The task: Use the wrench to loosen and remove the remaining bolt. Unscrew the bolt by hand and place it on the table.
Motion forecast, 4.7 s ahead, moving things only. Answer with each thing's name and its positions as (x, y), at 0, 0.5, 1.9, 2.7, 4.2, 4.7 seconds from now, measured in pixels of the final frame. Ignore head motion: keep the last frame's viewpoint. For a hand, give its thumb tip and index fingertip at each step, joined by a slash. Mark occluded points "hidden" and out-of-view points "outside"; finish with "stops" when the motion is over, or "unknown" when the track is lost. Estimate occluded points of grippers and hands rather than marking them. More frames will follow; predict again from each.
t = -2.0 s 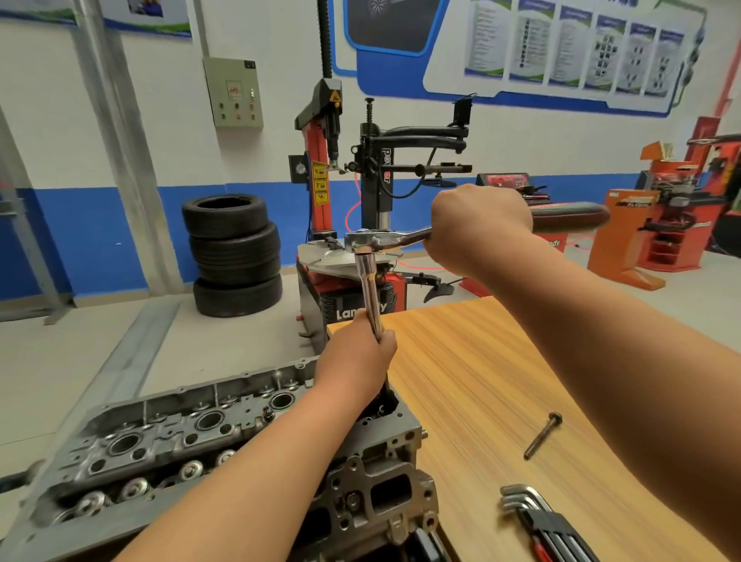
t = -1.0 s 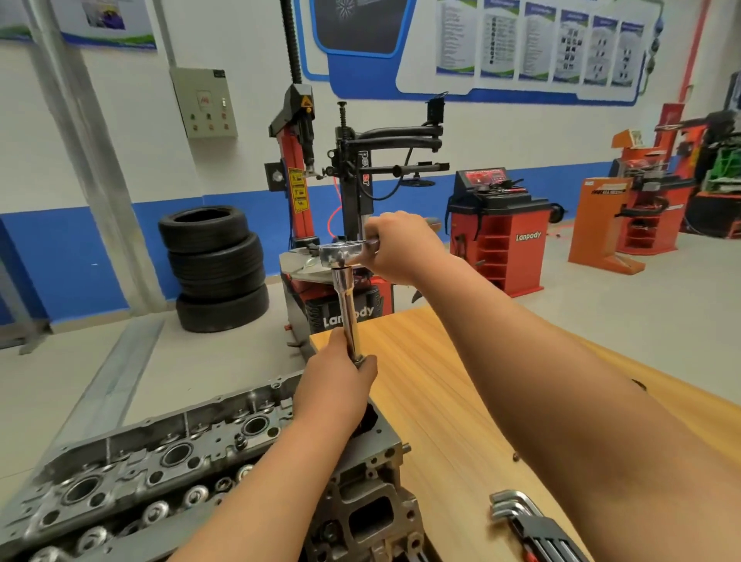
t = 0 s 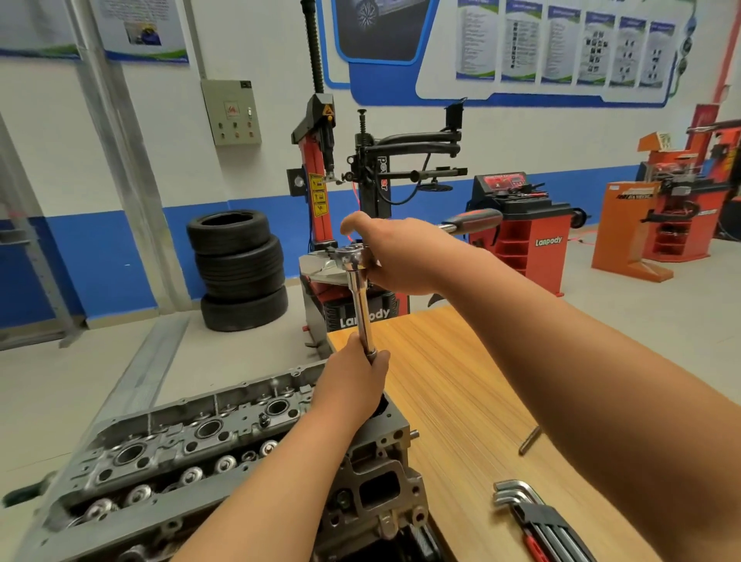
ratchet wrench with black and red handle: (426, 235) (480, 196) (579, 497) stops
chrome extension bar: (361, 308) (352, 286) (589, 379) (597, 408) (363, 304) (365, 302)
long black bit socket with chrome collar: hidden hidden (547, 448) (603, 500) (369, 371) (371, 370)
long dark bolt: hidden hidden (513, 481) (549, 433) (539, 473) (539, 473)
left hand: (383, 346)/(373, 349) (355, 331)/(345, 334) (583, 413)/(567, 402) (556, 449)/(537, 419) (381, 371)/(377, 364) (385, 375)/(374, 368)
right hand: (366, 262)/(344, 229) (379, 197)/(376, 176) (567, 389)/(554, 394) (586, 410)/(572, 423) (352, 340)/(362, 340) (363, 352)/(366, 354)

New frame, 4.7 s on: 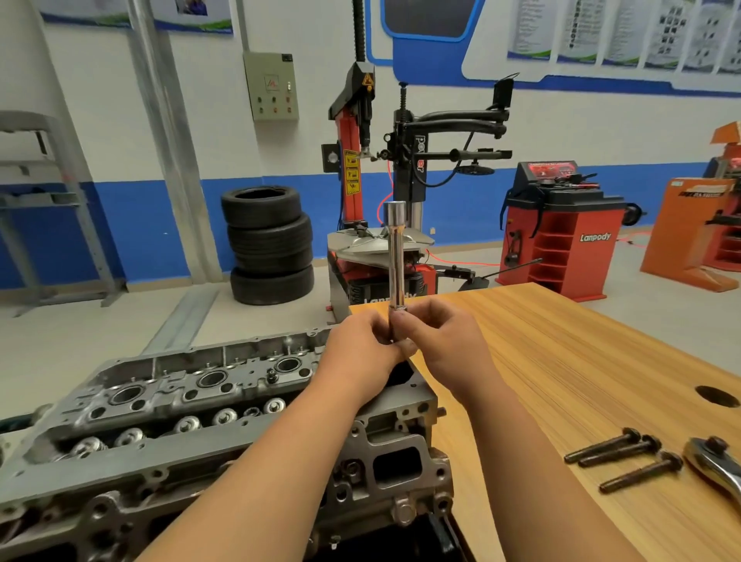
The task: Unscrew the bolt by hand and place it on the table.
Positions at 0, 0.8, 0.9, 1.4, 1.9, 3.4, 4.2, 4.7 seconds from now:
left hand: (412, 341)/(400, 333) (410, 347)/(405, 346) (410, 347)/(407, 340) (409, 350)/(421, 349) (400, 345)/(416, 340) (401, 345)/(395, 354) (413, 342)/(413, 343) (408, 340)/(412, 343)
right hand: (390, 311)/(392, 315) (385, 320)/(392, 316) (390, 319)/(381, 315) (389, 313)/(395, 291) (381, 307)/(392, 288) (377, 305)/(382, 288) (398, 303)/(383, 298) (391, 304)/(392, 289)

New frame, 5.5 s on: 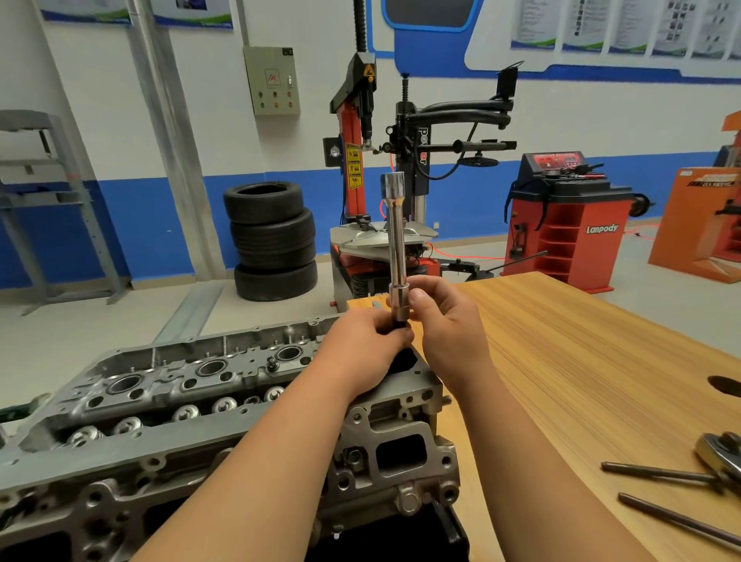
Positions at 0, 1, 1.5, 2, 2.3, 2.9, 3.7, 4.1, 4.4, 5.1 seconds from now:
chrome extension bar: (395, 229) (407, 221) (412, 221) (399, 220) (412, 219) (398, 219) (402, 216) (411, 214) (398, 217) (402, 214)
left hand: (414, 329)/(420, 325) (415, 329)/(411, 335) (408, 333)/(407, 333) (412, 334)/(405, 332) (419, 332)/(415, 336) (420, 320)/(405, 325) (410, 291)/(420, 285) (423, 312)/(419, 307) (415, 308)/(404, 300) (408, 317)/(414, 311)
right hand: (408, 289)/(399, 285) (395, 288)/(392, 282) (380, 297)/(390, 288) (386, 295)/(397, 288) (401, 288)/(392, 287) (396, 285)/(402, 280) (403, 275)/(393, 269) (403, 268)/(390, 272) (385, 281)/(395, 272) (376, 291)/(385, 277)

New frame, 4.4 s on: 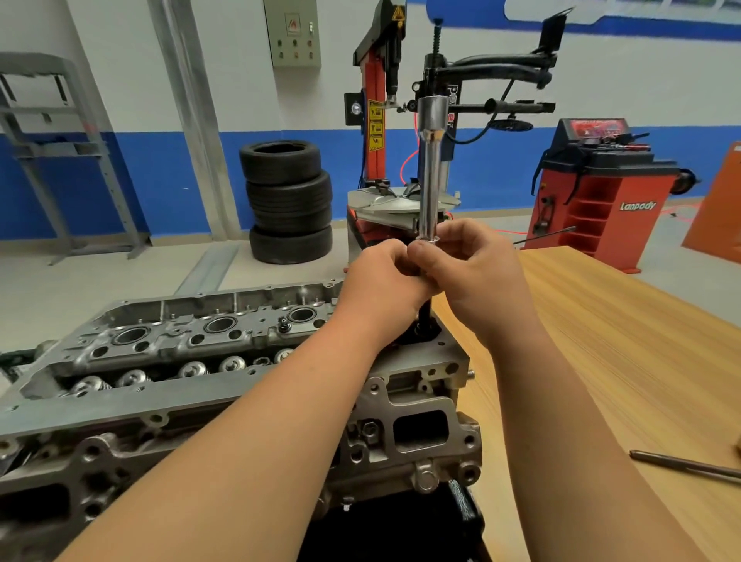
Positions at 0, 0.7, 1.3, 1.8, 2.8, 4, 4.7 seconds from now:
chrome extension bar: (431, 168) (435, 165) (444, 165) (447, 166) (525, 111) (551, 94) (428, 176)
long black bit socket with chrome collar: (426, 292) (427, 294) (432, 284) (432, 284) (462, 245) (600, 248) (409, 255)
left hand: (442, 274)/(430, 264) (434, 283)/(442, 276) (421, 271)/(426, 259) (383, 209)/(422, 249) (442, 304)/(428, 295) (586, 388)/(619, 368) (370, 282)/(383, 269)
right hand: (412, 241)/(424, 231) (401, 252)/(411, 238) (461, 236)/(458, 235) (469, 229)/(467, 228) (456, 206)/(446, 230) (569, 201)/(533, 168) (404, 196)/(396, 208)

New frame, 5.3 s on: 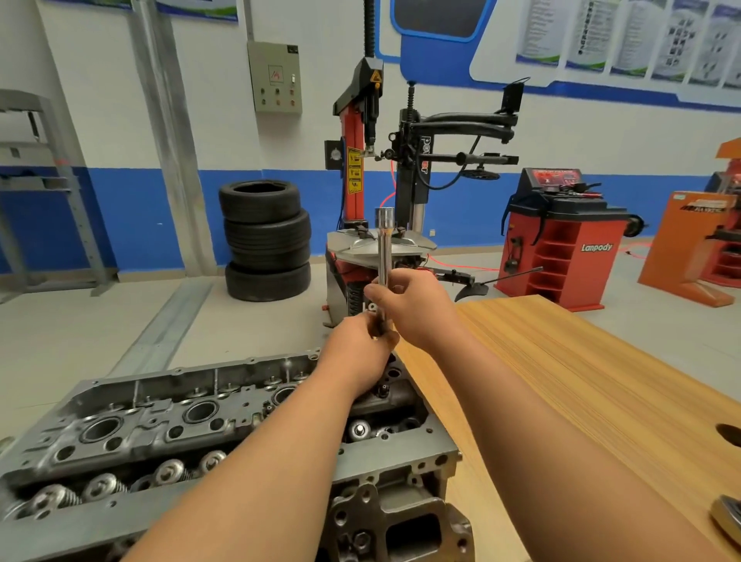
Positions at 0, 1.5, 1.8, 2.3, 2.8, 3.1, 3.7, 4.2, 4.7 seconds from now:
chrome extension bar: (384, 249) (389, 259) (392, 256) (392, 249) (444, 51) (534, 427) (518, 466) (492, 529) (492, 529)
left hand: (395, 331)/(398, 330) (394, 320)/(392, 315) (397, 323)/(402, 321) (393, 320)/(389, 333) (401, 319)/(392, 329) (393, 327)/(399, 329) (380, 339)/(386, 303) (399, 328)/(389, 325) (402, 341)/(392, 343)
right hand: (365, 284)/(371, 293) (376, 303)/(374, 303) (386, 296)/(375, 295) (380, 260)/(377, 279) (446, 53)/(444, 105) (519, 413)/(527, 431) (373, 311)/(377, 319) (367, 297)/(392, 303) (385, 312)/(380, 318)

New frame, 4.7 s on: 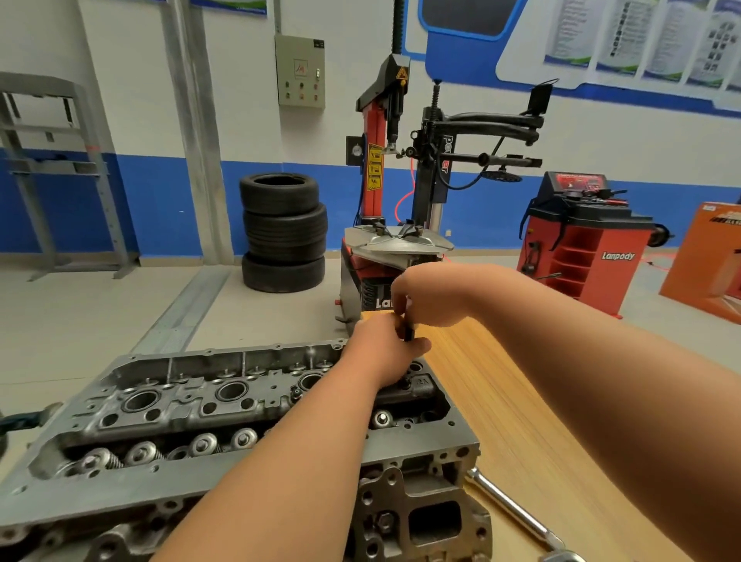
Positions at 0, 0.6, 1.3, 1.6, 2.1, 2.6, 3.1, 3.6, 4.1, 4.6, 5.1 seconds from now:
long black bit socket with chrome collar: (406, 324) (408, 322) (407, 324) (409, 323) (408, 326) (409, 323) (405, 317) (407, 323) (409, 319) (403, 235) (405, 343)
long dark bolt: hidden hidden hidden hidden hidden hidden hidden hidden hidden (403, 318) (350, 306)
left hand: (424, 336)/(414, 338) (418, 334)/(406, 343) (424, 336)/(408, 350) (425, 335)/(407, 351) (418, 334)/(409, 342) (423, 332)/(403, 344) (411, 338)/(387, 358) (410, 340)/(387, 357) (413, 339)/(389, 357) (415, 314)/(403, 320) (372, 310)/(355, 323)
right hand: (409, 307)/(403, 313) (390, 304)/(425, 315) (393, 300)/(411, 305) (391, 294)/(420, 302) (395, 315)/(402, 312) (389, 288)/(421, 294) (403, 304)/(386, 292) (381, 292)/(418, 298) (400, 289)/(406, 294) (411, 177)/(408, 191) (393, 283)/(396, 297)

